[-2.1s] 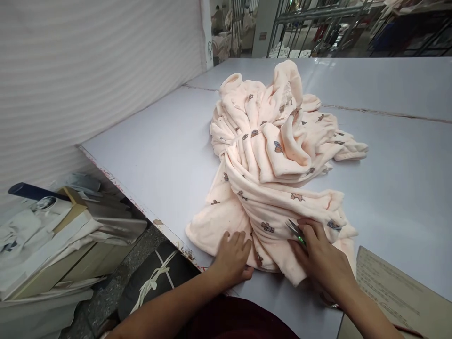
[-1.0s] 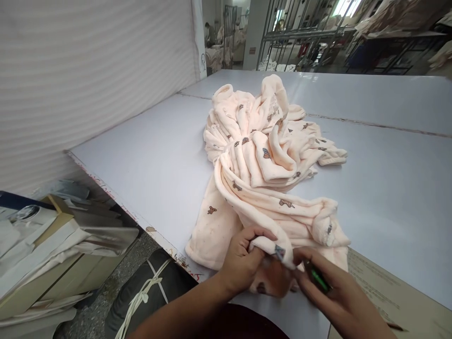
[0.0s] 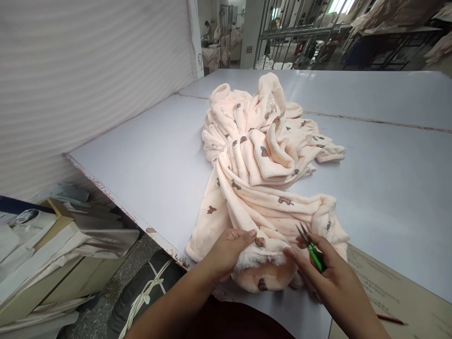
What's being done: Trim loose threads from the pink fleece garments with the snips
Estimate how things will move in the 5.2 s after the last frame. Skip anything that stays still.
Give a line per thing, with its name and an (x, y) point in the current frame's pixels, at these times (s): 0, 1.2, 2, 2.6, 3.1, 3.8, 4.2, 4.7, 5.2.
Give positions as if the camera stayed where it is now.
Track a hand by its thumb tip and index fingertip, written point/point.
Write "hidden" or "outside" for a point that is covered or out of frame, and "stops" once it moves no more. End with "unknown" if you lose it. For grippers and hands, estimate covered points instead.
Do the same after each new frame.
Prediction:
green-handled thread snips: (311, 250) (331, 259) (282, 268) (284, 275) (270, 266) (292, 252) (274, 253) (266, 267) (300, 263)
left hand: (259, 229)/(267, 248) (219, 260)/(211, 277) (242, 242)/(236, 237) (248, 262)/(255, 242) (261, 252)/(251, 238) (244, 224)/(247, 246) (251, 228)/(249, 253) (257, 230)/(254, 255) (235, 270)/(238, 271)
right hand: (294, 250)/(295, 244) (321, 268)/(311, 265) (266, 270)/(269, 251) (273, 271)/(269, 261) (262, 269)/(261, 274) (278, 250)/(276, 247) (267, 257)/(264, 264) (258, 268)/(258, 269) (292, 263)/(292, 256)

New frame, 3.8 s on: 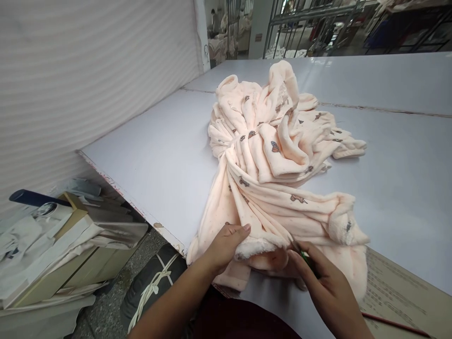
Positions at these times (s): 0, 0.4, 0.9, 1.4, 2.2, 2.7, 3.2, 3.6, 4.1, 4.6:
green-handled thread snips: (304, 255) (283, 255) (274, 270) (312, 266) (303, 271) (299, 274) (299, 266) (289, 269) (353, 255) (357, 226)
left hand: (252, 224)/(254, 247) (259, 229)/(256, 255) (265, 231)/(261, 257) (242, 270)/(244, 271) (266, 246)/(258, 245) (273, 247)/(265, 239) (266, 228)/(272, 253) (270, 233)/(269, 260) (259, 255)/(262, 255) (241, 247)/(240, 242)
right hand: (287, 252)/(285, 249) (276, 259)/(272, 266) (266, 270)/(266, 271) (302, 266)/(302, 258) (290, 277)/(288, 276) (281, 268)/(282, 259) (289, 265)/(286, 260) (283, 272)/(278, 273) (331, 246)/(328, 244) (336, 221)/(328, 219)

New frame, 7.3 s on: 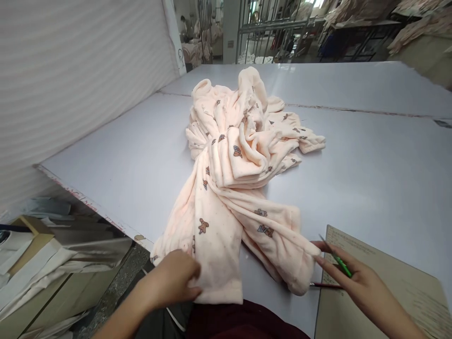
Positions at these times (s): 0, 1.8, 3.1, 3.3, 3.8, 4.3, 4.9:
green-handled thread snips: (338, 259) hidden (281, 256) (291, 239) (275, 255) (270, 271) (334, 254)
left hand: (204, 285)/(203, 284) (256, 259)/(260, 275) (248, 248)/(253, 242) (244, 235)/(248, 257) (241, 229)/(252, 243) (244, 235)/(251, 265) (202, 251)/(179, 265)

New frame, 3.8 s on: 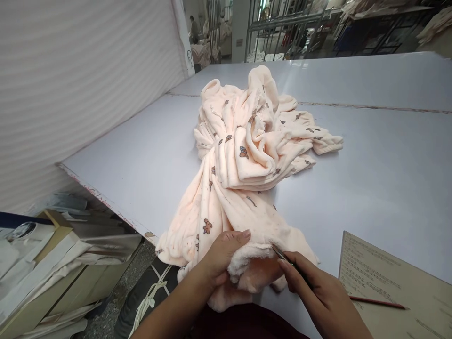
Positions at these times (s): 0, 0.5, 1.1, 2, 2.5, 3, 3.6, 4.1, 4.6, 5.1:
green-handled thread snips: (287, 260) (281, 277) (353, 263) (320, 272) (298, 279) (307, 261) (286, 282) (290, 279) (282, 288) (328, 253)
left hand: (250, 231)/(262, 246) (255, 238)/(261, 269) (211, 252)/(188, 265) (263, 280)/(271, 279) (269, 273)/(279, 266) (252, 236)/(260, 263) (261, 243)/(265, 277) (263, 247)/(264, 280) (264, 238)/(275, 249) (237, 252)/(241, 263)
right hand: (280, 264)/(271, 260) (275, 284)/(268, 281) (329, 254)/(334, 262) unknown

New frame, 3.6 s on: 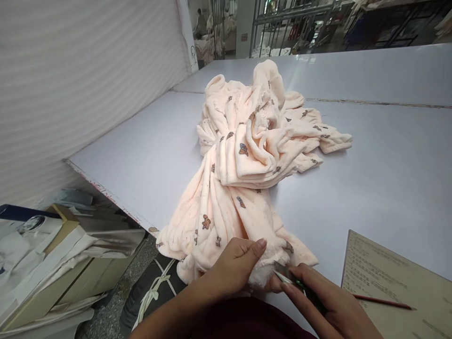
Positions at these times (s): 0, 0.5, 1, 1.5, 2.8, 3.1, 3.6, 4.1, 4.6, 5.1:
green-handled thread snips: (291, 279) (295, 275) (287, 284) (334, 251) (293, 256) (308, 255) (302, 247) (288, 293) (276, 264) (270, 256)
left hand: (266, 239)/(270, 273) (268, 243)/(268, 276) (269, 234)/(280, 245) (242, 247)/(246, 258) (255, 234)/(260, 249) (251, 229)/(257, 243) (253, 269)/(258, 252) (249, 256)/(259, 248) (246, 252)/(251, 243) (250, 253)/(254, 245)
right hand: (286, 286)/(283, 290) (293, 283)/(288, 283) (287, 294)/(279, 280) (326, 260)/(320, 266) (285, 259)/(278, 252) (287, 254)/(291, 251) (286, 245)/(286, 251) (276, 293)/(262, 272) (270, 274)/(261, 264) (269, 261)/(278, 289)

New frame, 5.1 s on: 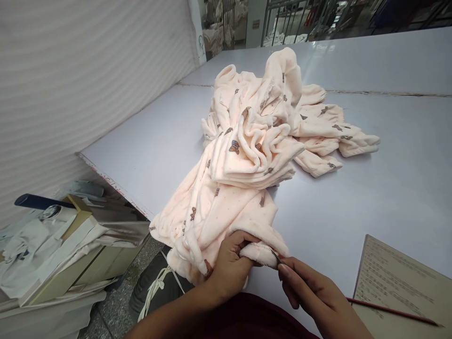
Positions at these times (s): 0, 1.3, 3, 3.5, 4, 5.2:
tied bundle of pink fleece garments: (251, 168) (251, 166) (233, 152) (235, 159) (237, 166) (242, 158)
green-handled thread snips: (280, 260) (283, 258) (292, 139) (296, 169) (301, 203) (259, 229)
left hand: (257, 255)/(262, 247) (255, 227)/(260, 249) (240, 157)/(254, 114) unknown
right hand: (279, 265)/(287, 295) (276, 265)/(272, 257) (286, 140)/(288, 135) unknown

